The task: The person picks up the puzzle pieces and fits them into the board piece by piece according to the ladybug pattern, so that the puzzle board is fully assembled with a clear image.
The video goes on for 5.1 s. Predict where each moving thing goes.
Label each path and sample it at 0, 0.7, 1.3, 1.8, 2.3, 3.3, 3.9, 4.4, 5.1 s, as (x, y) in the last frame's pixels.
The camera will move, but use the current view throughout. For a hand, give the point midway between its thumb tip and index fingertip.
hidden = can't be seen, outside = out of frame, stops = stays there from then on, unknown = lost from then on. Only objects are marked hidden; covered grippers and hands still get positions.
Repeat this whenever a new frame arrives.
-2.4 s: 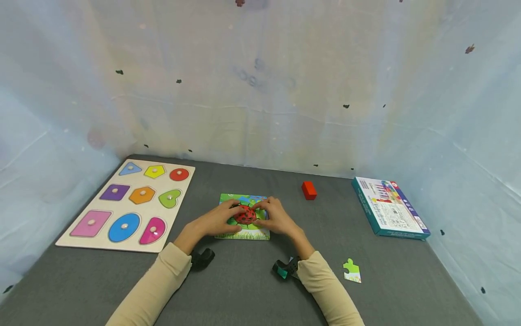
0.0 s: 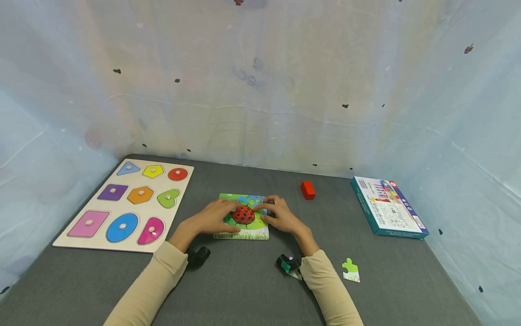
dark green and white corner jigsaw piece: (295, 267) (295, 267) (295, 267) (294, 266) (296, 263) (233, 221) (225, 227) stops
left hand: (238, 219) (226, 223) (224, 224) (225, 224) (225, 224) (222, 214) (224, 218) stops
right hand: (255, 215) (255, 215) (270, 227) (289, 265) (291, 267) (232, 225) (221, 223) (222, 224) (225, 224)

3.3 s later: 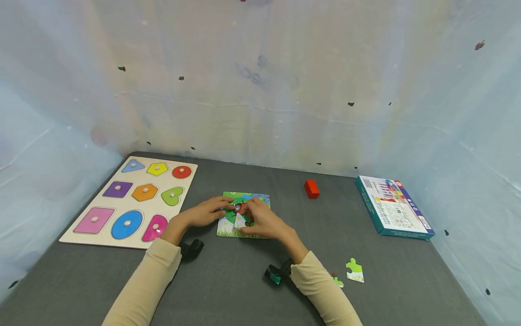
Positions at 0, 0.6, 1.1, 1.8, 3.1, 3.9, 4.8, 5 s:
dark green and white corner jigsaw piece: (236, 220) (228, 225) (228, 226) stops
green and white edge jigsaw piece: (337, 282) (337, 282) (337, 282) (337, 282) (337, 282) (337, 282) (329, 276) (324, 272)
right hand: (235, 224) (225, 221) (225, 222) (229, 223) (236, 222) (306, 255) (317, 278) (313, 275)

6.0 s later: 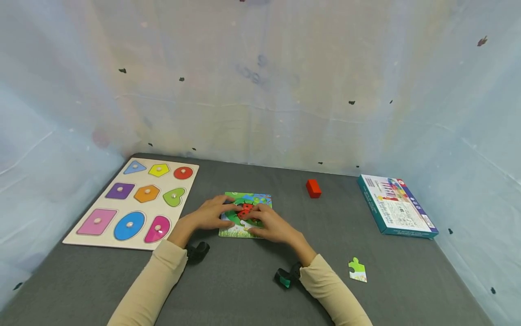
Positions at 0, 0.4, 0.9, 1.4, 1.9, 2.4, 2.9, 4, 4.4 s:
right hand: (241, 227) (238, 228) (235, 227) (233, 226) (234, 225) (235, 227) (247, 218) stops

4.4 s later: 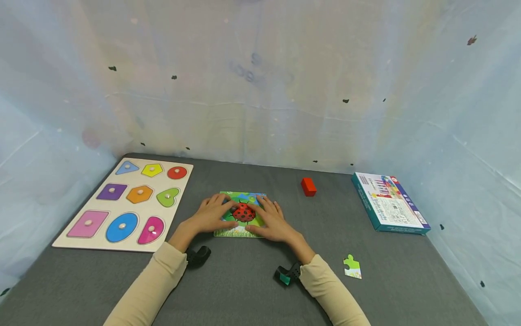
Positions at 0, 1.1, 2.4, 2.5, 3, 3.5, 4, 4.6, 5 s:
lime and white corner jigsaw piece: (352, 267) (352, 267) (352, 267) (352, 266) (337, 258) (278, 232) (260, 227) stops
right hand: (244, 216) (244, 216) (348, 267) (348, 267) (333, 258) (276, 233) (257, 228) stops

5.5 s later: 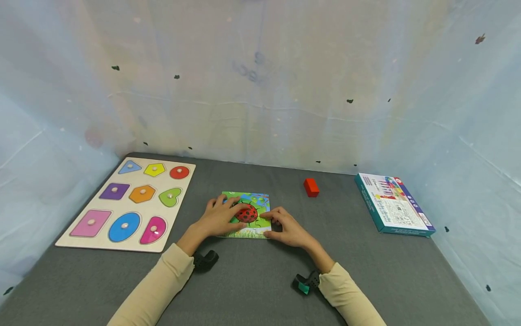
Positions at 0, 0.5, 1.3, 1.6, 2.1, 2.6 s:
left hand: (244, 216) (244, 217) (247, 220) (248, 225) (248, 226) (241, 214)

